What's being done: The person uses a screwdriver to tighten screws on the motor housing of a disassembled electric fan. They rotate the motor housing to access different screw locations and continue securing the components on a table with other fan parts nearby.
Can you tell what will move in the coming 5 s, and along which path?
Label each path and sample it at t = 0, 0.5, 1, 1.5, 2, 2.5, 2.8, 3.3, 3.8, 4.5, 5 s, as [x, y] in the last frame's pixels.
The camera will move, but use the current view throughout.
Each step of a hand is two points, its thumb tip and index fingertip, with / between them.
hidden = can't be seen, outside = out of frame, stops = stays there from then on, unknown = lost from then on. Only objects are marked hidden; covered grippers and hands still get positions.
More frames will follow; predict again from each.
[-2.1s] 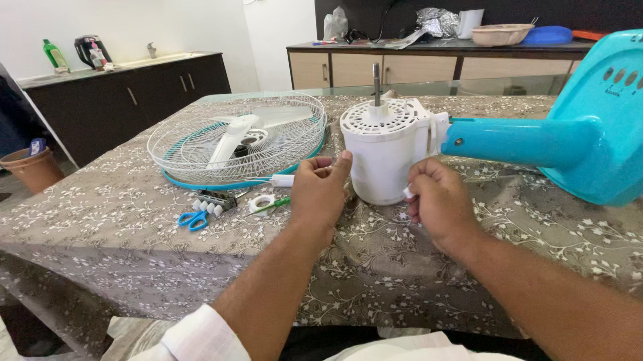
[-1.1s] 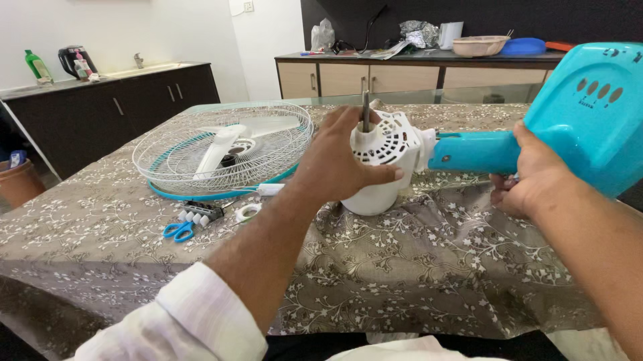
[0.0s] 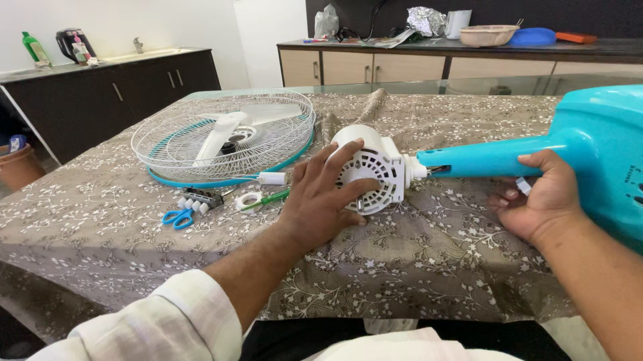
teal fan stand with white motor housing: [492, 159] [494, 162] [515, 154] [515, 142] [500, 155] [545, 147] [545, 146] [510, 149] stops
small white wing knob screw: [523, 186] [524, 187] [507, 203] [473, 178] [479, 124] [446, 142] [436, 144] [434, 142] [435, 143] [437, 143] [451, 144]
left hand: [360, 227]/[376, 190] [354, 211]/[367, 166] [340, 162]/[347, 151] [435, 151]/[427, 133] [431, 183]/[425, 162] [430, 184]/[419, 164] [423, 166]/[415, 148] [388, 105]/[387, 110] [400, 114]/[394, 118] stops
right hand: [521, 158]/[526, 168] [519, 161]/[521, 166] [487, 180]/[480, 186] [479, 182]/[456, 168] [467, 132]/[475, 121] [437, 145]/[447, 134] [447, 146]/[433, 137] [431, 146]/[439, 141] [452, 149]/[419, 131] [434, 149]/[451, 148] [453, 147]/[424, 144]

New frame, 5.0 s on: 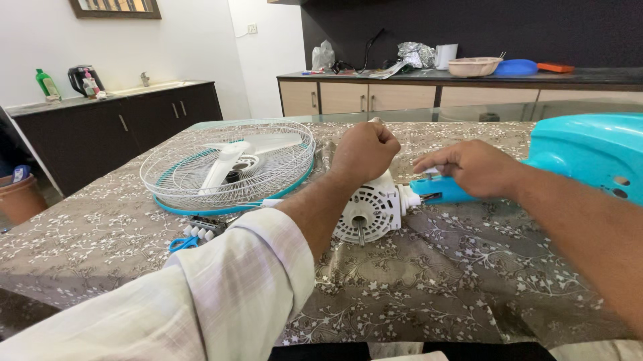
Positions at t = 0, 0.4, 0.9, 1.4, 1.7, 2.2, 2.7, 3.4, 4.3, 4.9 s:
small white wing knob screw: [442, 169] [424, 169] [429, 169] [429, 169] [429, 169] hidden hidden hidden [427, 172] [430, 170]
right hand: [444, 172]/[417, 169] [421, 172]/[432, 166] [428, 150]/[418, 143] [421, 163]/[427, 159] [429, 160]/[419, 162] [415, 164]/[428, 162] [418, 173]/[417, 162] [418, 164]/[429, 148] [422, 174]/[422, 167] [431, 150]/[422, 147]

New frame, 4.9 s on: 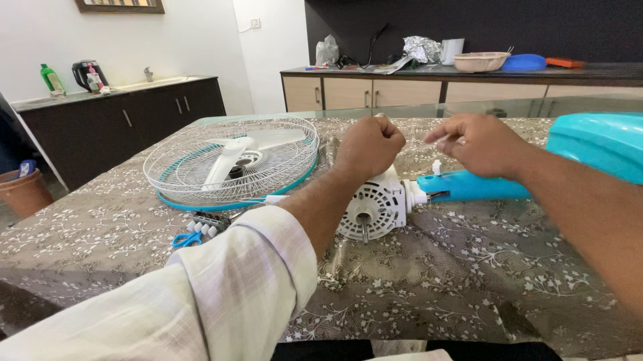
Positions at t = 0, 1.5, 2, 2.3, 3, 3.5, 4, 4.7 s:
left hand: [399, 138]/[393, 143] [400, 139]/[395, 143] [399, 138]/[395, 141] [400, 139]/[395, 144] [399, 138]/[394, 145] [399, 139]/[395, 144] [398, 138]/[395, 143] [366, 123]/[365, 125]
right hand: [438, 146]/[429, 143] [431, 188]/[420, 141] [429, 190]/[424, 144] [433, 190]/[421, 147] [430, 191]/[424, 153] [434, 188]/[426, 146] [435, 188]/[421, 144] [432, 186]/[440, 150]

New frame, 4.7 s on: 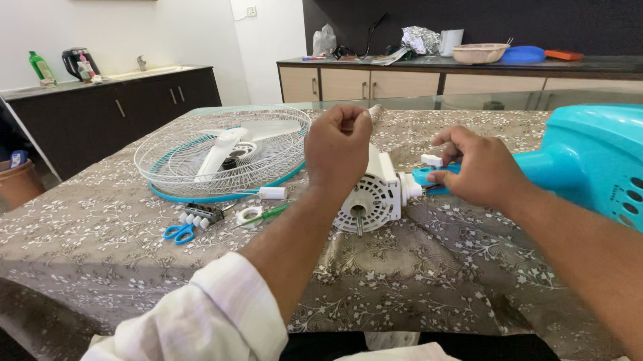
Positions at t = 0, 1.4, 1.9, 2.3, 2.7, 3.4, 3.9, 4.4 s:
teal fan stand with white motor housing: [520, 168] [493, 165] [499, 108] [481, 78] [426, 67] [432, 91] [399, 122] [390, 138]
small white wing knob screw: [431, 160] [437, 148] [442, 80] [425, 51] [376, 51] [395, 71] [369, 107] [369, 122]
left hand: [365, 116]/[364, 119] [361, 190]/[371, 204] [349, 102]/[357, 111] [330, 75]/[339, 86] [296, 72]/[304, 80] [317, 99]/[323, 109] [417, 144]/[399, 140] [424, 181]/[416, 179]
right hand: [431, 181]/[439, 145] [527, 142]/[496, 156] [553, 89]/[507, 100] [443, 105]/[449, 101] [380, 135]/[383, 138] [382, 165]/[393, 167] [445, 188]/[461, 181] [441, 224]/[454, 211]

